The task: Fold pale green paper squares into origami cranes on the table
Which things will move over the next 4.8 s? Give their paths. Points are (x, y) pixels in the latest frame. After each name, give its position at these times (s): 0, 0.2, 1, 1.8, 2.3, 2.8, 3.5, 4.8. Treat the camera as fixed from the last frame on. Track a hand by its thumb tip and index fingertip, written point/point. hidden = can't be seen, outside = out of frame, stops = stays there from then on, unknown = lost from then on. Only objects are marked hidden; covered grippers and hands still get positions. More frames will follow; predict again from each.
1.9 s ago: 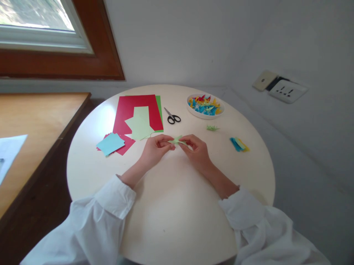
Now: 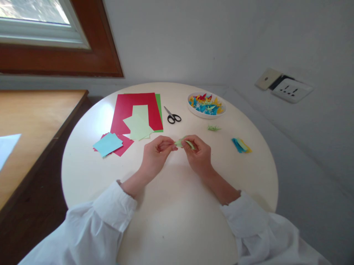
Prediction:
left hand: (177, 145)/(173, 144) (177, 145)/(173, 143) (179, 142)/(178, 145) stops

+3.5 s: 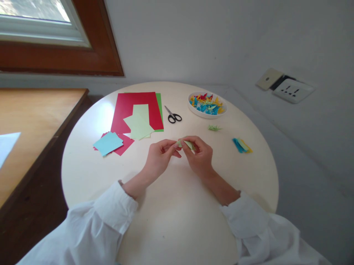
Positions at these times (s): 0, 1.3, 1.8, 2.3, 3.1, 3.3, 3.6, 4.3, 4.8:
pale green origami crane: (181, 144) (179, 141) (177, 142) (176, 141) (172, 144) (170, 145) (169, 145) (169, 144) (172, 146)
left hand: (180, 144)/(181, 146) (178, 144)/(180, 144) (175, 145)/(176, 146) (174, 143)/(173, 147) (174, 144)/(175, 140) (173, 144)/(173, 141) (171, 146)/(174, 145) (174, 142)/(173, 142) (171, 143)/(172, 144)

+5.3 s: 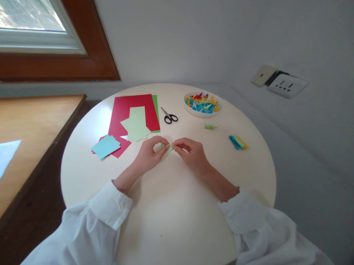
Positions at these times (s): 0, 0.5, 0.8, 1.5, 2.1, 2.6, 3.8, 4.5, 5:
right hand: (174, 147)/(172, 147) (173, 147)/(174, 146) (173, 144)/(175, 143) (174, 143)/(176, 140) (173, 143)/(176, 142) (174, 142)/(176, 142) (173, 143)/(174, 138) stops

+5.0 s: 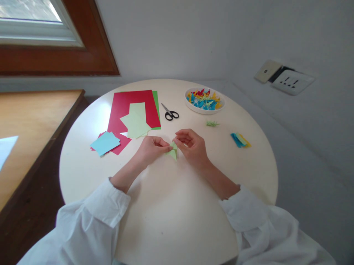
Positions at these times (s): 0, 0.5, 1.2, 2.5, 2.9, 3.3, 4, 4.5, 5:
pale green origami crane: (173, 151) (173, 151) (172, 153) (170, 141) (169, 140) (169, 142) (172, 144) (174, 145) (174, 147)
left hand: (172, 148)/(166, 150) (171, 148)/(163, 150) (171, 148)/(165, 146) (169, 143)/(167, 139) (170, 140)/(168, 143) (171, 140)/(169, 145) (171, 140)/(171, 146) (174, 142)/(174, 140) (172, 143)/(173, 142)
right hand: (174, 140)/(177, 136) (174, 141)/(176, 137) (172, 142)/(174, 133) (176, 148)/(166, 149) (175, 148)/(170, 150) (173, 147)/(170, 147) (175, 141)/(175, 141) (174, 140)/(176, 138) (174, 140)/(175, 137)

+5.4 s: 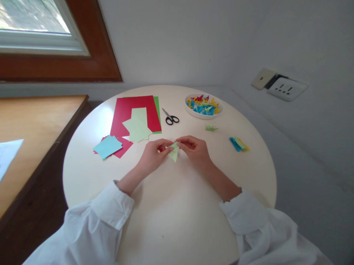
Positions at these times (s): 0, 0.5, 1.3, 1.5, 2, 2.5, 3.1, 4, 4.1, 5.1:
left hand: (173, 147)/(174, 147) (173, 148)/(175, 148) (174, 150)/(172, 155) (174, 150)/(173, 154) (174, 149)/(172, 154) (173, 149)/(171, 153) (178, 154)/(177, 156) (178, 150)/(173, 156) (178, 150)/(173, 156) (174, 153)/(173, 155)
right hand: (177, 144)/(176, 143) (177, 144)/(178, 145) (176, 145)/(177, 147) (176, 145)/(178, 144) (174, 148)/(175, 139) (176, 143)/(177, 142) (179, 148)/(176, 147) (174, 150)/(179, 151) stops

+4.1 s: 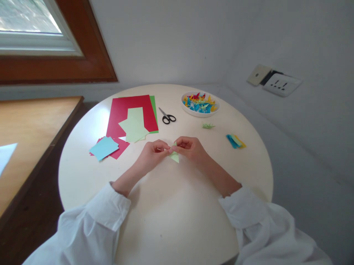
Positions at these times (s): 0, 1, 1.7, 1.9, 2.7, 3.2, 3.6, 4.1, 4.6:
pale green origami crane: (174, 155) (174, 153) (167, 140) (168, 141) (165, 141) (168, 140) stops
left hand: (175, 149)/(170, 155) (171, 152)/(170, 154) (166, 141)/(166, 143) (167, 142)/(166, 143) (166, 144)/(168, 143) (169, 145)/(170, 145) stops
right hand: (171, 149)/(176, 150) (172, 146)/(175, 149) (171, 147)/(170, 149) (172, 147)/(168, 145) (168, 149)/(168, 143) (171, 145)/(170, 141) (171, 146)/(170, 140) (172, 143)/(177, 147) (172, 143)/(178, 134)

